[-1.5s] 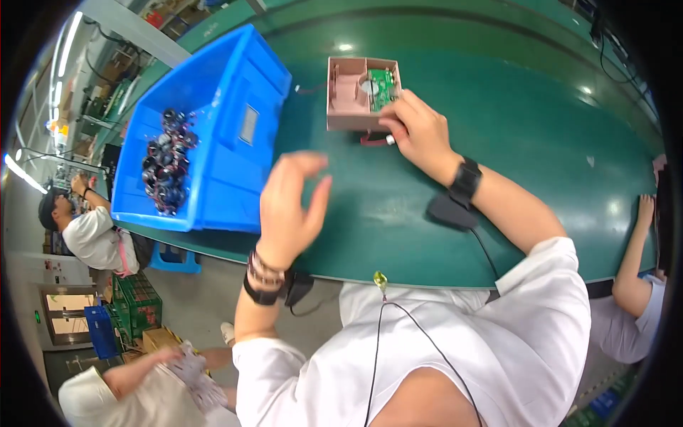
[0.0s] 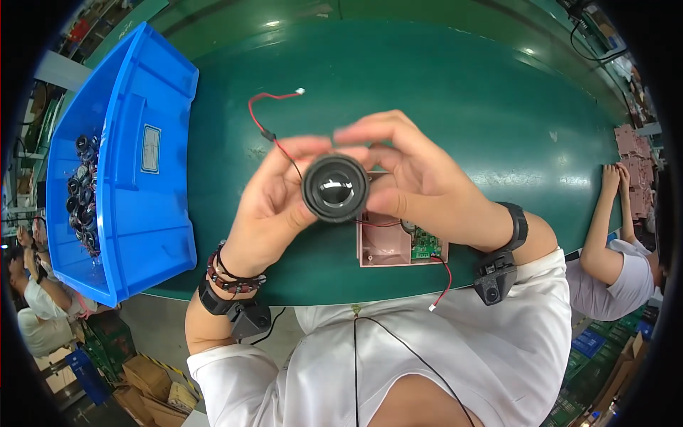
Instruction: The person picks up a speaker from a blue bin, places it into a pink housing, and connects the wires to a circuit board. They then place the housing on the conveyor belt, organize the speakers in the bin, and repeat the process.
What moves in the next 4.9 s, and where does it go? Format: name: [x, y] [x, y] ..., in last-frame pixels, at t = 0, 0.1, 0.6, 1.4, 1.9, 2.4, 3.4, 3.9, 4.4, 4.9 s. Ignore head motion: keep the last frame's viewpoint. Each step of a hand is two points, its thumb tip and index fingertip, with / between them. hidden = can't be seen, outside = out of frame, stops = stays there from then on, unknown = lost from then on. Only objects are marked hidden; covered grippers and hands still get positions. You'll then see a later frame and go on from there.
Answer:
round black speaker with wires: [336, 188] [348, 204] [391, 187] [385, 192] [388, 196] [381, 205] [379, 210] [379, 209] [379, 211] [380, 214]
left hand: [320, 200]/[322, 137] [331, 223]/[338, 156] [357, 195]/[363, 151] [378, 217]/[377, 161] [366, 278]/[364, 238] [365, 274]/[361, 265] [365, 286]/[364, 273] [367, 284]/[360, 271] [362, 260]/[373, 211] [334, 234]/[372, 221]
right hand: [362, 208]/[333, 130] [369, 225]/[337, 146] [386, 234]/[383, 152] [377, 233]/[390, 166] [391, 218]/[401, 174] [385, 232]/[399, 194] [385, 237]/[397, 197] [384, 237]/[393, 194] [382, 239]/[388, 206] [383, 237]/[387, 204]

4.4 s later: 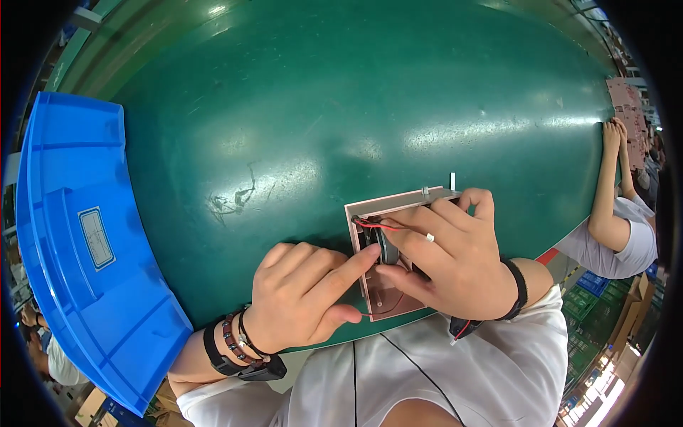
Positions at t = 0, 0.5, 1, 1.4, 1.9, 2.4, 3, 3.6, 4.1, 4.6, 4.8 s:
pink housing with circuit board: [401, 252] [401, 251] [400, 250] [403, 251] [413, 251] [413, 251] [413, 251] [410, 251] [413, 260] [417, 270] [419, 273]
round black speaker with wires: [381, 242] [380, 241] [379, 238] [376, 233] [388, 257] [387, 251] [385, 245] [377, 237] [381, 246] [381, 263] [384, 264]
left hand: [372, 312]/[374, 246] [330, 270]/[373, 251] [335, 266]/[375, 252] [329, 256]/[363, 236] [378, 223]/[393, 213] [410, 197]/[399, 204] [374, 233]/[358, 186] [382, 246]/[364, 184] [384, 248]/[369, 190] [391, 245]/[385, 235] [390, 242]/[385, 235]
right hand: [388, 268]/[391, 238] [388, 266]/[390, 233] [392, 260]/[388, 232] [405, 252]/[412, 220] [403, 219]/[418, 201] [427, 189]/[434, 192] [438, 182]/[445, 183] [420, 208]/[427, 204] [421, 215]/[431, 212] [419, 207]/[427, 212] [421, 203]/[425, 213]

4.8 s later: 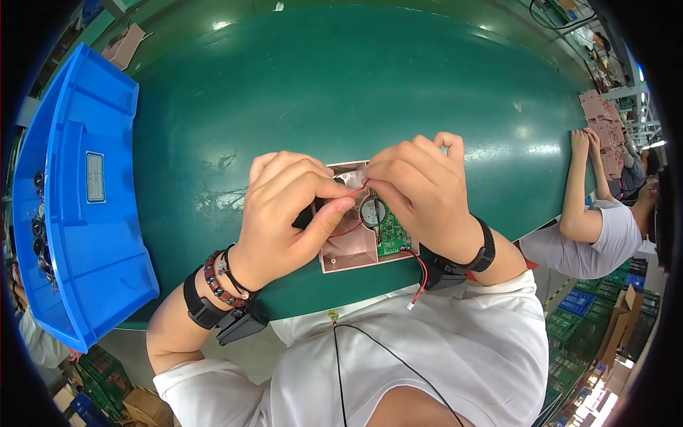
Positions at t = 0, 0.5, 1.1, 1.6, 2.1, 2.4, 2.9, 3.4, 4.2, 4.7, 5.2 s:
pink housing with circuit board: [365, 217] [363, 216] [364, 217] [364, 223] [360, 207] [457, 97] [516, 65] stops
round black speaker with wires: [331, 199] [332, 197] [334, 200] [333, 202] [330, 198] [456, 82] [516, 52] stops
pink housing with circuit board: [125, 47] [125, 47] [125, 47] [125, 47] [125, 47] [125, 47] outside outside [288, 209] [294, 217] [302, 224]
left hand: [344, 202]/[339, 194] [342, 194]/[328, 150] [340, 202]/[326, 155] [336, 201]/[327, 163] [289, 186]/[282, 148] outside outside outside [78, 203]/[73, 191] [34, 180]/[33, 181] [78, 167]/[74, 158]
right hand: [374, 175]/[375, 179] [379, 185]/[381, 180] [380, 190]/[385, 184] [379, 178]/[382, 176] [349, 272]/[347, 254] [454, 131]/[456, 114] [259, 1]/outside [247, 30]/[240, 20] [346, 233]/[333, 228] [343, 245]/[327, 242] [345, 251]/[338, 247]

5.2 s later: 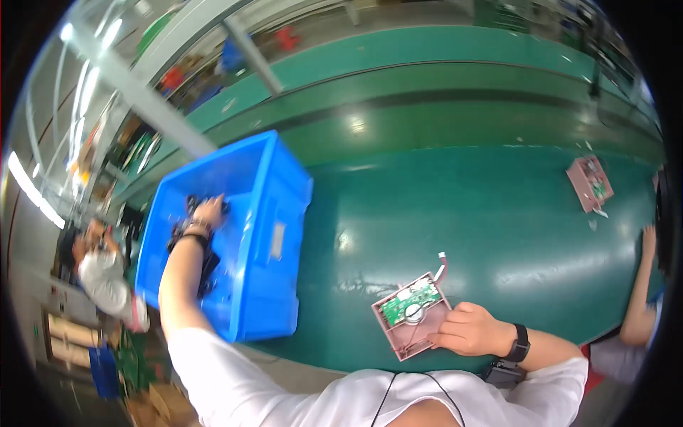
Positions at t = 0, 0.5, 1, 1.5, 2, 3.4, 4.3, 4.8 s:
pink housing with circuit board: [413, 316] [400, 313] [405, 307] [416, 314] [420, 298] [420, 300] [430, 314] [434, 303]
round black speaker with wires: hidden hidden [190, 208] [137, 178] [433, 332] [459, 273] [488, 299] [474, 278]
left hand: [222, 213]/[219, 204] [196, 213]/[193, 202] [192, 218]/[188, 202] [134, 188]/[141, 165] [413, 338]/[433, 332] [386, 287]/[384, 269] [437, 274]/[445, 270] [408, 311]/[409, 292]
right hand: [436, 340]/[432, 336] [419, 342]/[417, 337] [426, 335]/[423, 331] [432, 342]/[438, 337] [431, 357]/[428, 304] [453, 292]/[466, 259] [473, 311]/[490, 287] [470, 295]/[483, 262]

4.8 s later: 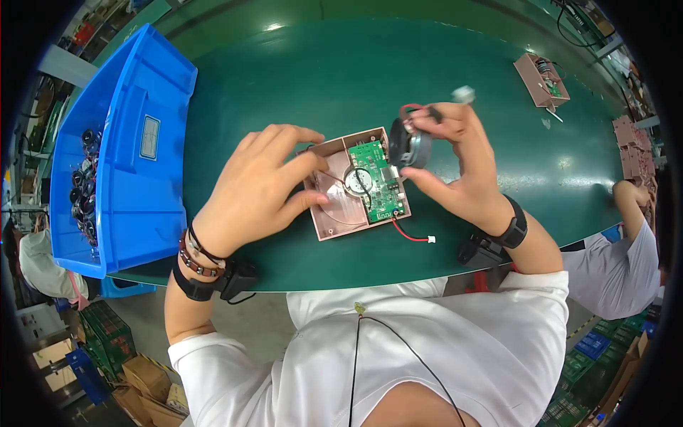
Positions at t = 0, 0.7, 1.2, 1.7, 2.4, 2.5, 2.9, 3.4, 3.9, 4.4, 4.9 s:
pink housing with circuit board: [356, 184] [353, 190] [347, 193] [349, 198] [353, 202] [355, 201] [356, 202] [349, 197] [349, 195] stops
round black speaker with wires: [410, 144] [352, 175] [347, 199] [345, 205] [352, 213] [351, 213] [352, 212] [347, 206] [338, 193] stops
left hand: [322, 195]/[319, 168] [325, 253]/[316, 242] [325, 254]/[318, 255] [323, 258]/[320, 258] [321, 262]/[323, 261] [321, 263]/[323, 262] [324, 265]/[318, 264] [302, 238]/[320, 215] [295, 214]/[321, 193] [330, 155]/[322, 149] [337, 166]/[333, 153]
right hand: [405, 171]/[421, 118] [349, 192]/[345, 146] [341, 213]/[339, 168] [344, 213]/[334, 172] [350, 220]/[340, 180] [350, 220]/[341, 180] [352, 219]/[339, 179] [346, 214]/[332, 174] [278, 125]/[255, 94] [339, 133]/[329, 119] [360, 153]/[361, 148]

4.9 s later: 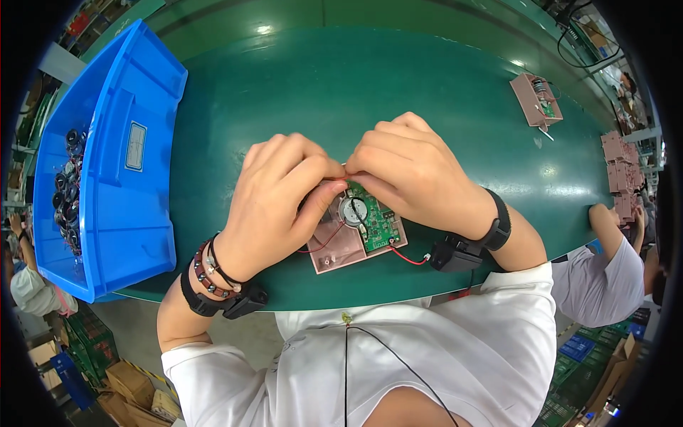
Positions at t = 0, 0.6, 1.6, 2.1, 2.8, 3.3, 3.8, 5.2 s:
pink housing with circuit board: [352, 222] [344, 213] [345, 218] [330, 204] [343, 216] stops
left hand: [335, 187]/[331, 174] [316, 194]/[319, 169] [328, 192]/[330, 181] [317, 181]/[316, 171] [326, 191]/[326, 180] [323, 190]/[323, 179] [324, 190]/[321, 180] [321, 192]/[319, 184]
right hand: [358, 174]/[360, 171] [358, 191]/[363, 181] [364, 187]/[361, 183] [354, 183]/[360, 174] [367, 193]/[367, 190] [366, 187]/[367, 185] [366, 180]/[363, 179] [363, 184]/[361, 182]

